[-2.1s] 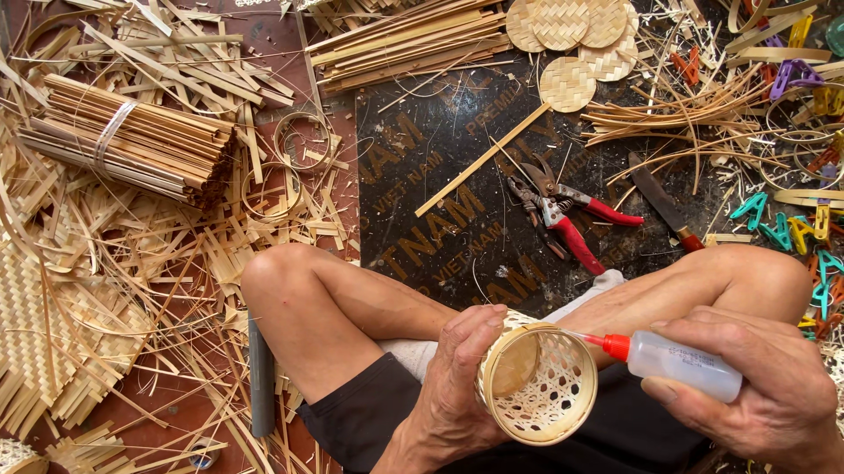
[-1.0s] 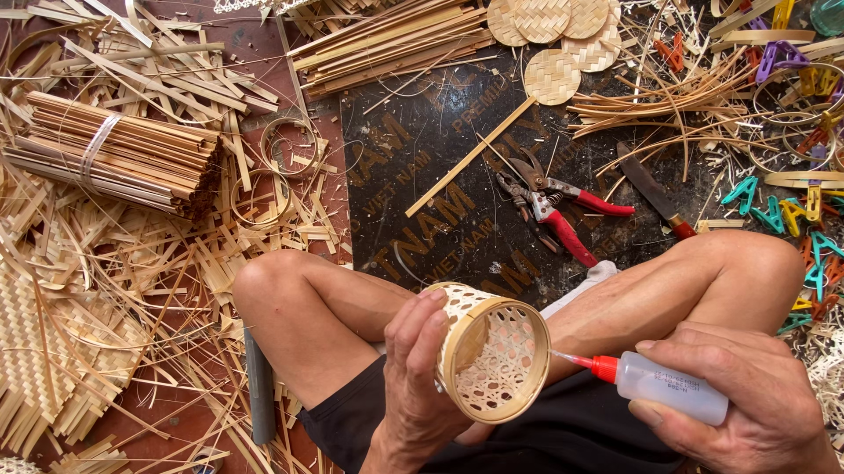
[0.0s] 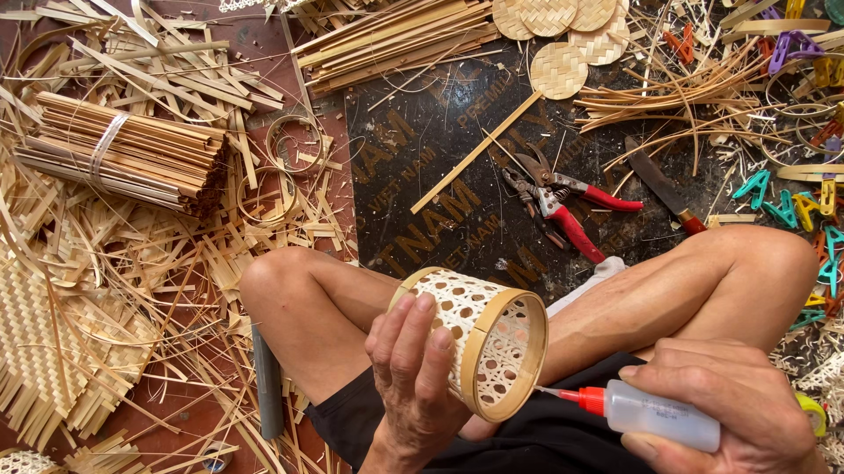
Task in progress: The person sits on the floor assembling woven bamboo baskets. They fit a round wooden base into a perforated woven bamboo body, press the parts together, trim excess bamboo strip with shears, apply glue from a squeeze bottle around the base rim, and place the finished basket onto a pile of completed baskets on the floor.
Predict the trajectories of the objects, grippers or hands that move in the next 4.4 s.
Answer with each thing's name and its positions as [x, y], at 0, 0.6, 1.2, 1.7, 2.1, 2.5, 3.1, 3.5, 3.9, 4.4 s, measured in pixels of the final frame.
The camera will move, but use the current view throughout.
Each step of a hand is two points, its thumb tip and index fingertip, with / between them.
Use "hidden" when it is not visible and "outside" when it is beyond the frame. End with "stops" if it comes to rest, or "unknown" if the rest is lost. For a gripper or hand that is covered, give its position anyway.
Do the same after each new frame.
perforated woven bamboo basket: [472, 340] [473, 340] [493, 339] [497, 337] [523, 341] [530, 347] [525, 341] [517, 336] [496, 329] [482, 331]
glue squeeze bottle with red nozzle: [653, 415] [644, 413] [648, 384] [661, 397] [632, 398] [627, 397] [632, 401] [626, 395] [655, 355] [636, 345]
left hand: [504, 352]/[439, 330] [496, 356]/[440, 330] [522, 407]/[480, 295] [526, 416]/[467, 286] [545, 408]/[474, 291] [549, 406]/[486, 299] [546, 403]/[478, 293] [543, 394]/[470, 290] [529, 393]/[456, 284] [442, 347]/[486, 293]
right hand: [636, 433]/[640, 372] [631, 431]/[628, 376] [634, 401]/[638, 348] [641, 415]/[646, 354] [618, 419]/[624, 356] [608, 418]/[610, 360] [613, 418]/[618, 361] [603, 406]/[612, 358] [650, 379]/[642, 330] [640, 369]/[628, 321]

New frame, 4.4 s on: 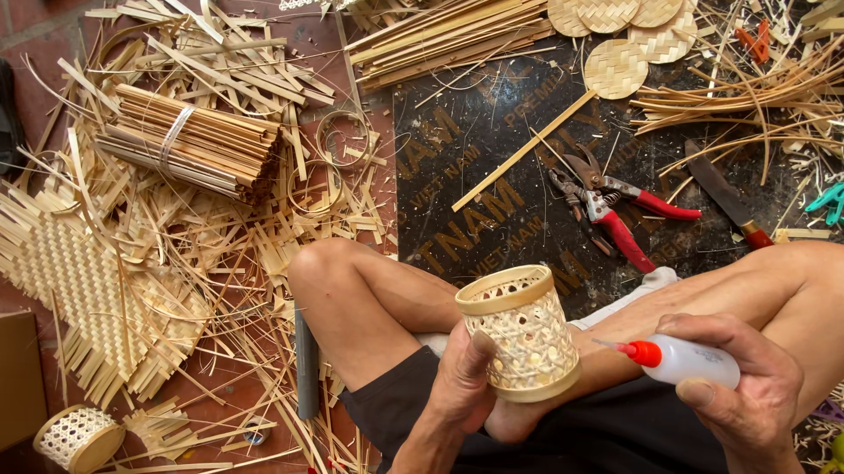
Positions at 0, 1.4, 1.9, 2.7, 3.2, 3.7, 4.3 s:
perforated woven bamboo basket: [520, 334] [484, 315] [506, 325] [534, 380] [564, 420] [567, 424] [518, 381]
glue squeeze bottle with red nozzle: [683, 362] [675, 406] [642, 410] [720, 399] [704, 403] [694, 416] [725, 412]
left hand: [479, 346]/[524, 296] [526, 379]/[474, 282] [550, 399]/[474, 269] [568, 403]/[485, 330] [552, 426]/[555, 433] [553, 430]/[551, 436] [544, 429]/[454, 314]
right hand: [686, 388]/[675, 336] [649, 425]/[659, 367] [623, 429]/[627, 374] [696, 413]/[695, 361] [684, 430]/[694, 356] [665, 432]/[677, 369] [701, 430]/[707, 365]

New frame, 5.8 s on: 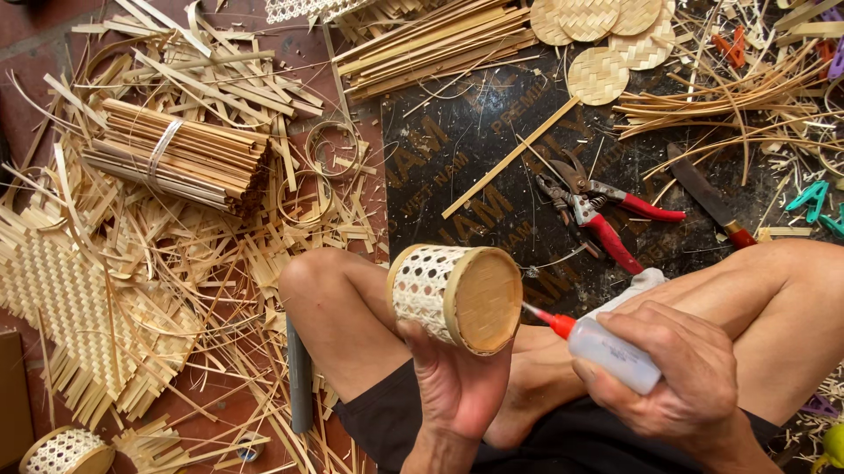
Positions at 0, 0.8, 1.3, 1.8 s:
perforated woven bamboo basket: [455, 298] [504, 313] [526, 319] [516, 305]
glue squeeze bottle with red nozzle: [608, 352] [591, 347] [586, 349] [589, 363]
left hand: [408, 331]/[451, 268] [442, 322]/[520, 291] [459, 319]/[546, 296] [450, 315]/[541, 288]
right hand: [581, 352]/[606, 320] [562, 348]/[596, 311] [560, 352]/[589, 319] [569, 375]/[578, 334]

